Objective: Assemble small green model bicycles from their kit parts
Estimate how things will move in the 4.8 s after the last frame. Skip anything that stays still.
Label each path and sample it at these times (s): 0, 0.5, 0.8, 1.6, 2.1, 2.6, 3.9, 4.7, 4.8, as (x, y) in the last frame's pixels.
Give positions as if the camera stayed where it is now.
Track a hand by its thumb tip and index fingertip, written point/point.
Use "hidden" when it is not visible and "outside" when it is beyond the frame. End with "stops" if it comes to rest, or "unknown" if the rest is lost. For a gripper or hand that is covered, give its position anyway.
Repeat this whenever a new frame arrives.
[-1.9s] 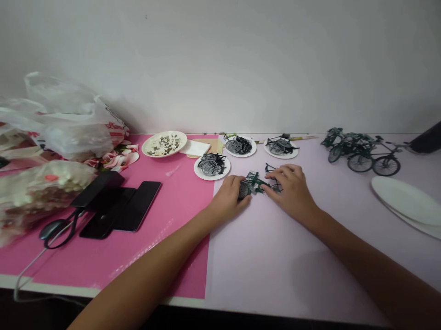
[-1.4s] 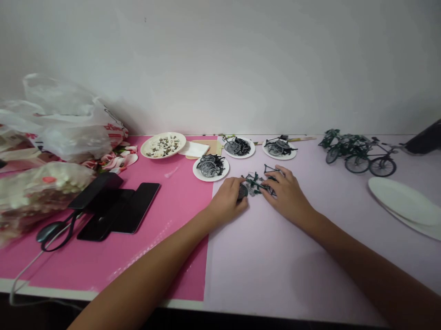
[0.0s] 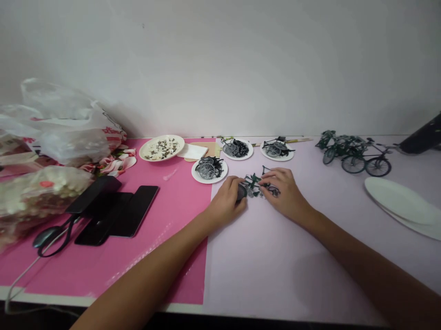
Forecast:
bunch of small green bicycle parts: (254, 184) (252, 185) (252, 185) (253, 185) (252, 185) (254, 187) (262, 186) (262, 191) (263, 191)
left hand: (244, 199)/(247, 182) (243, 197)/(246, 182) (243, 198)/(245, 182) (247, 192)/(249, 184) (245, 190)/(248, 190) (239, 185)/(243, 186) (242, 186)/(245, 191) stops
right hand: (262, 187)/(257, 184) (257, 194)/(251, 194) (258, 191)/(253, 191) (259, 188)/(256, 187) (261, 186)/(256, 182) (254, 195)/(247, 187) (271, 175)/(265, 177) (255, 196)/(252, 184) (256, 194)/(253, 185)

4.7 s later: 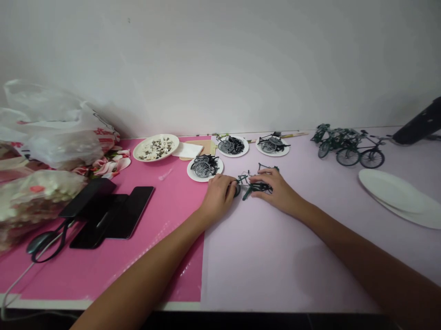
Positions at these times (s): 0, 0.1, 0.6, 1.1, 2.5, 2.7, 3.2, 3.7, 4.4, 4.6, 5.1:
bunch of small green bicycle parts: (258, 187) (259, 187) (268, 185) (260, 187) (260, 185) (261, 186) (263, 188) (261, 185) hidden hidden hidden
right hand: (252, 193)/(249, 181) (253, 190)/(249, 181) (257, 180)/(253, 178) (251, 189)/(248, 188) (255, 187)/(250, 180) (246, 200)/(238, 185) (253, 189)/(249, 184) (253, 188)/(249, 174) (249, 194)/(244, 188) (250, 195)/(243, 187) (247, 198)/(244, 188)

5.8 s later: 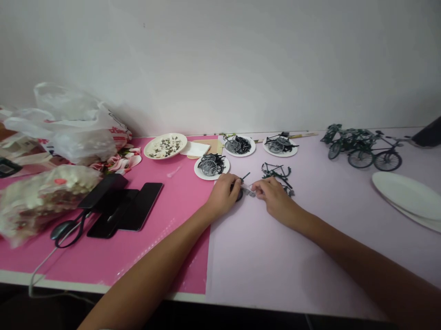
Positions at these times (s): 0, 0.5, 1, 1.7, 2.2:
right hand: (262, 194)/(251, 193) (260, 187)/(257, 189) (266, 179)/(262, 179) (293, 167)/(283, 165) (281, 170)/(276, 171)

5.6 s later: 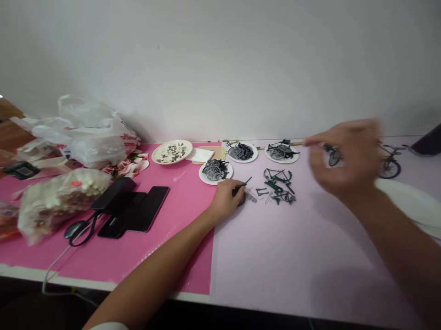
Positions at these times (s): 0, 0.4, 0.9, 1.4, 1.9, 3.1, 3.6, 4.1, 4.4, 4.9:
dark green model bicycle frame: (277, 176) (277, 176) (275, 176) (280, 175) (280, 177) (281, 180) (282, 184) (284, 183) (280, 185) (280, 186)
left hand: (243, 188)/(245, 191) (242, 187)/(244, 191) (243, 187)/(244, 191) (243, 187)/(244, 193) (243, 187)/(244, 193) (247, 191)/(250, 191) (249, 192)/(252, 191) stops

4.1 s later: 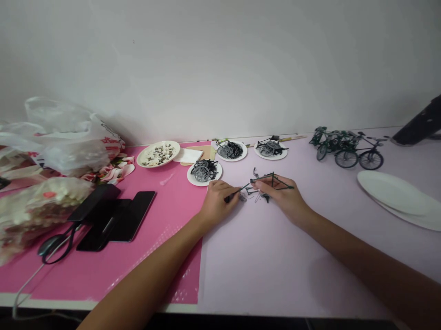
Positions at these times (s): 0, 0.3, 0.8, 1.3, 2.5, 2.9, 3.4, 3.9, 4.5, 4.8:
dark green model bicycle frame: (270, 182) (266, 185) (267, 185) (269, 184) (267, 187) (267, 187) (268, 187) (268, 187) (260, 190) (260, 191)
right hand: (254, 183)/(255, 182) (256, 182)/(251, 185) (256, 182)/(249, 186) (262, 180)/(250, 181) (273, 184)/(247, 182) (273, 183)/(248, 182) (274, 178)/(250, 181) (263, 185)/(250, 179) (253, 202)/(248, 175) (253, 203)/(248, 176)

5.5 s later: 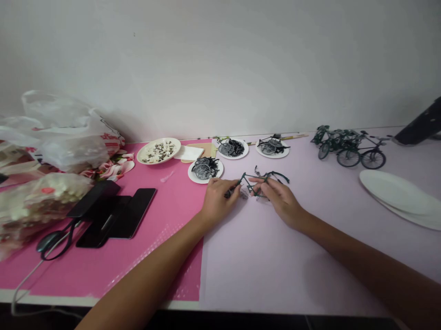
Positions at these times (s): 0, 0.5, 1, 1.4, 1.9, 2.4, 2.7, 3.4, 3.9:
dark green model bicycle frame: (256, 185) (256, 186) (254, 185) (247, 174) (245, 173) (243, 172) (243, 177) (242, 172) (237, 171)
black model saddle with thin seat post: (232, 190) (233, 188) (230, 189) (227, 183) (227, 184) (225, 181) (225, 180) (224, 180) (221, 180)
left hand: (240, 187)/(242, 185) (241, 186)/(243, 184) (241, 185)/(240, 189) (235, 182)/(234, 185) (238, 184)/(235, 189) (233, 181)/(231, 183) (232, 181)/(232, 180) (232, 179)/(229, 176) (229, 177)/(230, 177)
right hand: (260, 185)/(249, 185) (257, 187)/(250, 188) (260, 190)/(257, 185) (281, 181)/(269, 178) (282, 177)/(267, 180) (273, 176)/(267, 178) (270, 178)/(266, 177) (266, 180)/(262, 178) (265, 181)/(263, 178)

